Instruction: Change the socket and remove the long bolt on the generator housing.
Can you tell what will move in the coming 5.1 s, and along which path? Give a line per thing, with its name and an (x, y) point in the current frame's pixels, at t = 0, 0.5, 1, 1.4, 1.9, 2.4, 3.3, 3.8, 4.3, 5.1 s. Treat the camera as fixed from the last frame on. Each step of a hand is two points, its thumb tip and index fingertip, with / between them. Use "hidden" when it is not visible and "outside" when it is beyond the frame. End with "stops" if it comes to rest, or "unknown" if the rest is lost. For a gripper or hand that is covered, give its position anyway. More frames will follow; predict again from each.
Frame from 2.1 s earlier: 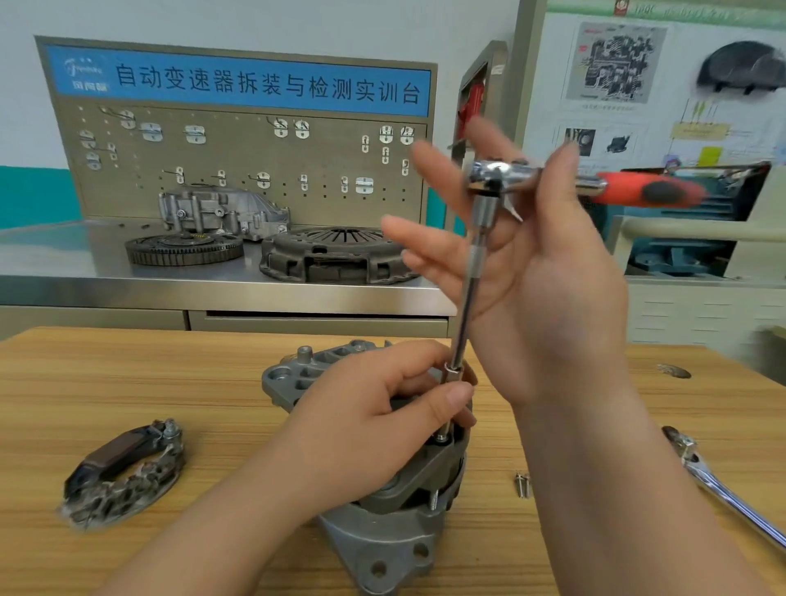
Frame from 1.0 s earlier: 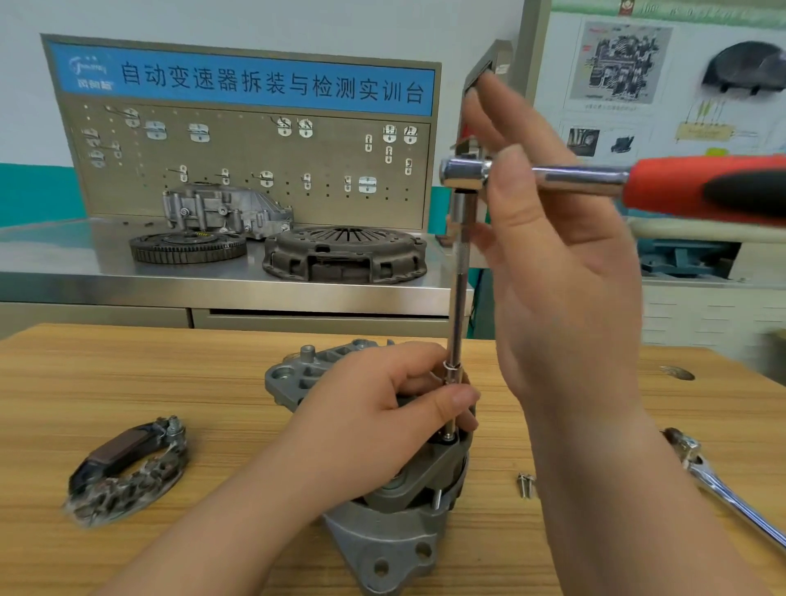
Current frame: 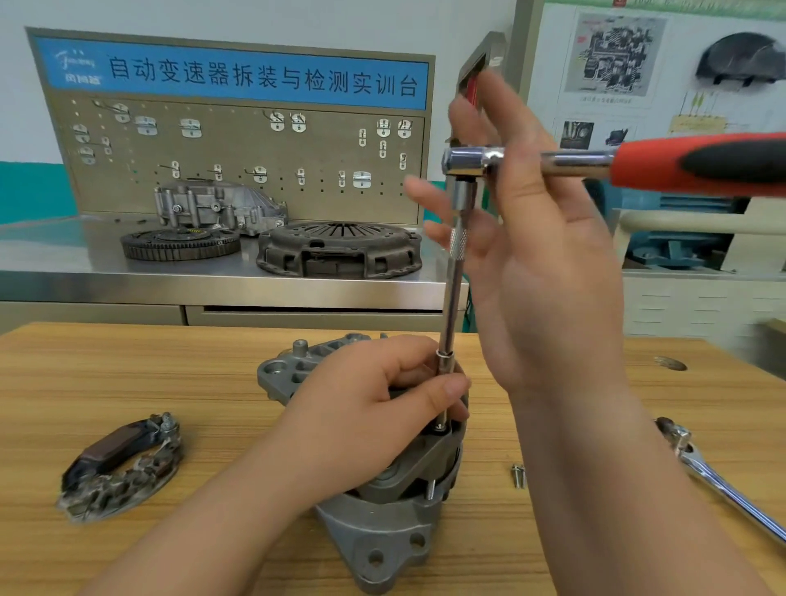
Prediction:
red-handled ratchet wrench: (610, 163) (602, 176) (566, 168) (596, 176) (578, 174) (556, 172) (526, 168) (567, 167) (601, 159) (580, 163)
chrome extension bar: (454, 264) (457, 266) (466, 269) (460, 266) (464, 268) (461, 267) (471, 270) (456, 269) (441, 267) (451, 268)
left hand: (476, 366)/(473, 390) (470, 370)/(476, 386) (470, 378)/(478, 394) (467, 378)/(478, 394) (467, 371)/(472, 395) (470, 373)/(475, 404) (469, 380)/(476, 411) (468, 376)/(474, 403) (464, 375)/(475, 395) (464, 381)/(474, 405)
right hand: (512, 131)/(475, 85) (538, 130)/(465, 101) (534, 136)/(442, 128) (540, 136)/(466, 106) (538, 138)/(455, 122) (528, 137)/(445, 129) (538, 139)/(440, 134) (522, 133)/(448, 126) (487, 145)/(457, 101) (514, 136)/(458, 113)

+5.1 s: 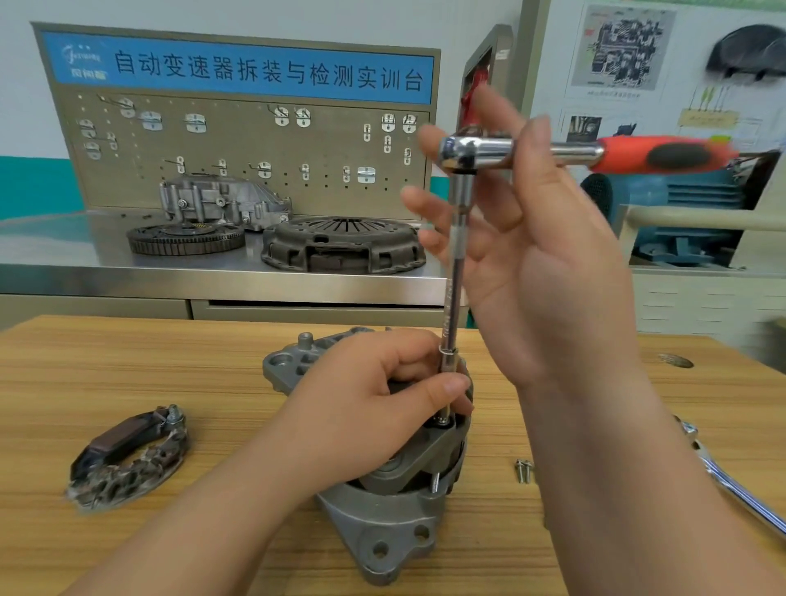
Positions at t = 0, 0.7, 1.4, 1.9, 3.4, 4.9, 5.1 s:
red-handled ratchet wrench: (589, 154) (629, 162) (630, 158) (605, 149) (614, 161) (623, 159) (568, 157)
left hand: (469, 375)/(478, 398) (481, 374)/(483, 396) (476, 368)/(481, 391) (476, 370)/(480, 394) (469, 370)/(480, 395) (483, 361)/(478, 381) (469, 374)/(485, 386)
right hand: (522, 127)/(465, 103) (543, 126)/(487, 93) (522, 127)/(485, 88) (500, 131)/(463, 99) (502, 137)/(482, 81) (507, 132)/(475, 80) (539, 125)/(457, 112)

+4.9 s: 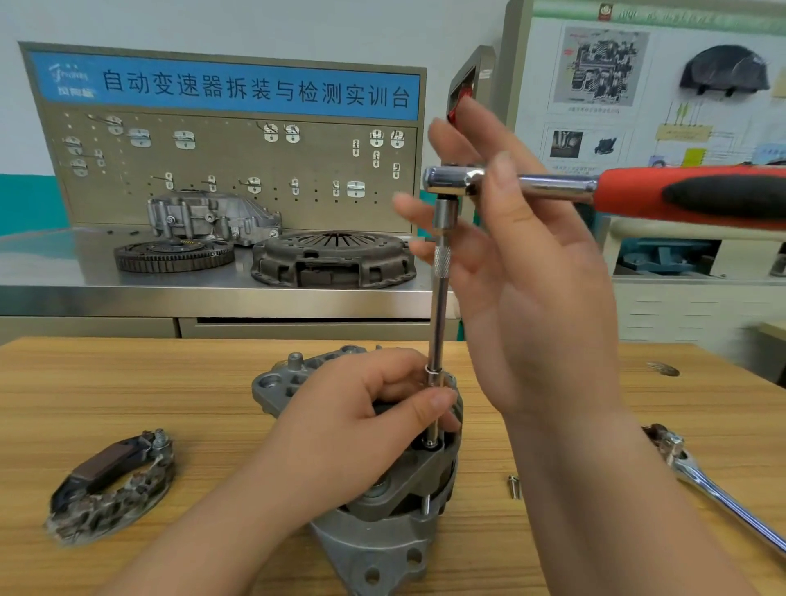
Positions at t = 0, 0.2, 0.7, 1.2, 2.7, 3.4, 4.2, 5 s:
red-handled ratchet wrench: (596, 190) (545, 185) (544, 180) (561, 183) (591, 187) (508, 187) (577, 188) (590, 192)
chrome extension bar: (440, 281) (454, 287) (441, 289) (441, 292) (437, 285) (466, 290) (440, 288) (435, 286)
left hand: (471, 383)/(467, 402) (457, 395)/(473, 408) (459, 395)/(464, 408) (459, 397)/(462, 405) (452, 394)/(473, 385) (456, 397)/(480, 401) (468, 397)/(472, 399) (462, 396)/(455, 398)
right hand: (486, 164)/(454, 114) (517, 156)/(439, 142) (500, 149)/(431, 139) (504, 152)/(439, 133) (470, 173)/(446, 115) (516, 167)/(429, 147) (508, 150)/(440, 125) (467, 175)/(440, 123)

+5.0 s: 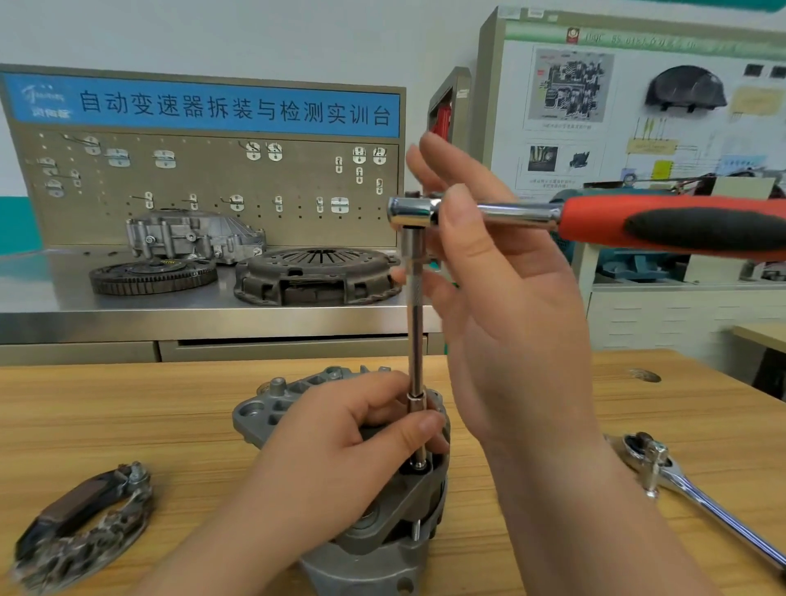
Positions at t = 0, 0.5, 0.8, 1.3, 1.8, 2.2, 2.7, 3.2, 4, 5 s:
red-handled ratchet wrench: (560, 217) (574, 219) (512, 211) (516, 209) (511, 203) (482, 210) (509, 204) (543, 207) (521, 215) (529, 209)
chrome extension bar: (415, 310) (430, 307) (432, 312) (430, 310) (422, 314) (438, 313) (420, 313) (418, 310) (437, 311) (423, 309)
left hand: (446, 419)/(441, 419) (452, 403)/(448, 425) (434, 419)/(451, 422) (436, 412)/(452, 415) (435, 415)/(449, 424) (440, 419)/(459, 425) (438, 418)/(449, 422) (442, 417)/(450, 411) (443, 417)/(464, 400) (441, 415)/(448, 417)
right hand: (441, 202)/(414, 152) (470, 196)/(441, 157) (487, 186)/(416, 171) (485, 188)/(417, 165) (473, 181)/(413, 163) (489, 189)/(412, 167) (466, 189)/(413, 161) (461, 183)/(421, 151) (486, 188)/(401, 175) (472, 179)/(412, 160)

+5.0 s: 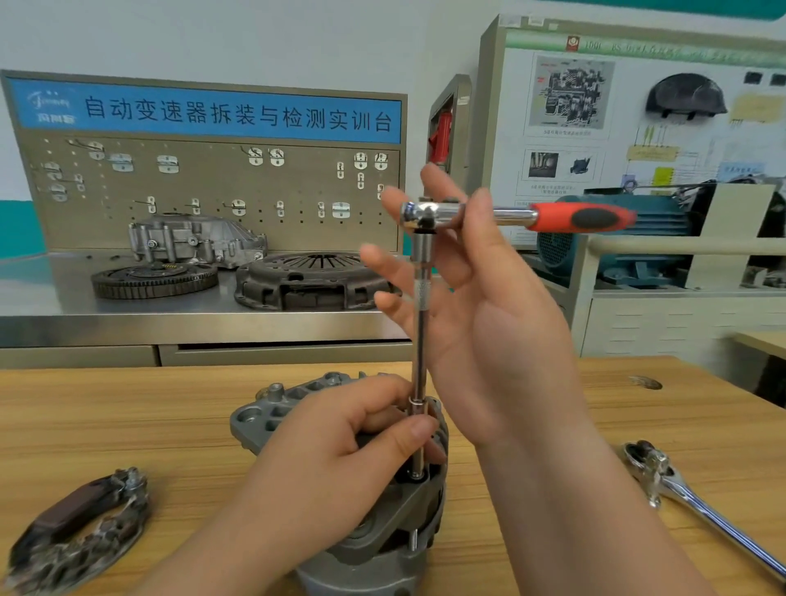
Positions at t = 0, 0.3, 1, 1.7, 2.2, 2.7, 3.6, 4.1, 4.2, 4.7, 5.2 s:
red-handled ratchet wrench: (526, 216) (482, 217) (561, 221) (522, 220) (496, 201) (558, 223) (562, 221) (563, 220) (527, 217) (478, 217) (552, 222)
left hand: (439, 422)/(445, 424) (445, 429)/(455, 406) (436, 424)/(444, 426) (436, 418)/(455, 402) (438, 404)/(452, 411) (436, 416)/(456, 414) (454, 413)/(453, 414) (448, 406)/(446, 422) (441, 421)/(455, 425) (440, 424)/(457, 410) (434, 420)/(459, 404)
right hand: (469, 187)/(409, 168) (487, 191)/(401, 171) (449, 196)/(428, 142) (497, 199)/(408, 182) (463, 161)/(366, 164) (500, 169)/(409, 156) (478, 177)/(412, 156) (481, 177)/(412, 151) (485, 180)/(398, 155) (475, 185)/(385, 172) (472, 181)/(403, 170)

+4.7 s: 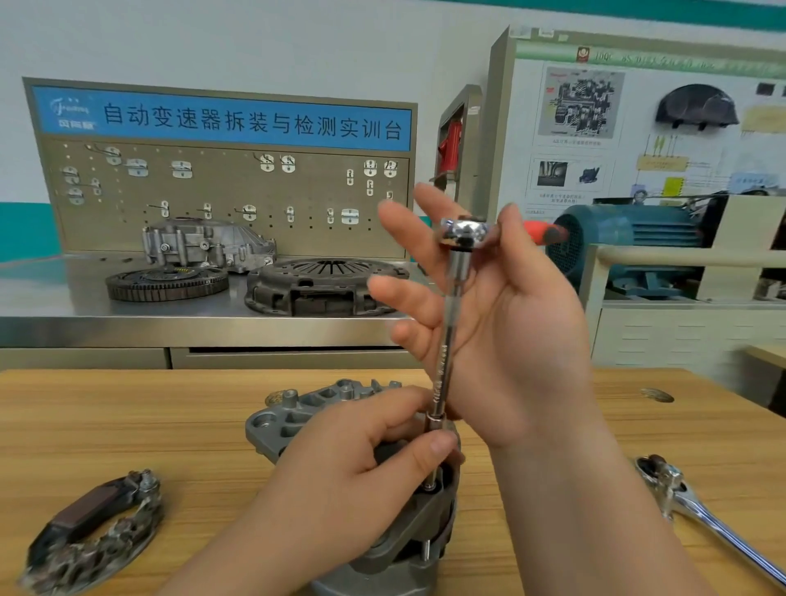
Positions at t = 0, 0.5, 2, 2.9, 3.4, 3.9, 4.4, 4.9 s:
red-handled ratchet wrench: (497, 232) (571, 239) (402, 202) (418, 211) (418, 219) (436, 219) (629, 255) (720, 357)
chrome extension bar: (448, 332) (442, 330) (376, 285) (385, 298) (387, 299) (398, 302) (518, 335) (676, 431)
deep chrome socket: (432, 452) (432, 451) (390, 403) (400, 421) (398, 420) (402, 426) (492, 452) (608, 500)
long steel bolt: (426, 549) (426, 549) (414, 571) (544, 553) (540, 548) (542, 581) (542, 581) hidden
left hand: (457, 436)/(472, 422) (450, 431)/(474, 415) (394, 375)/(410, 389) (403, 384)/(425, 393) (403, 390)/(421, 404) (411, 392)/(432, 400) (500, 434)/(506, 499) (749, 511)/(663, 503)
right hand: (495, 202)/(407, 188) (493, 198)/(424, 186) (398, 450)/(448, 471) (542, 484)/(566, 501) (540, 493)/(561, 505) (492, 394)/(501, 421) (527, 217)/(493, 265) (679, 357)/(633, 397)

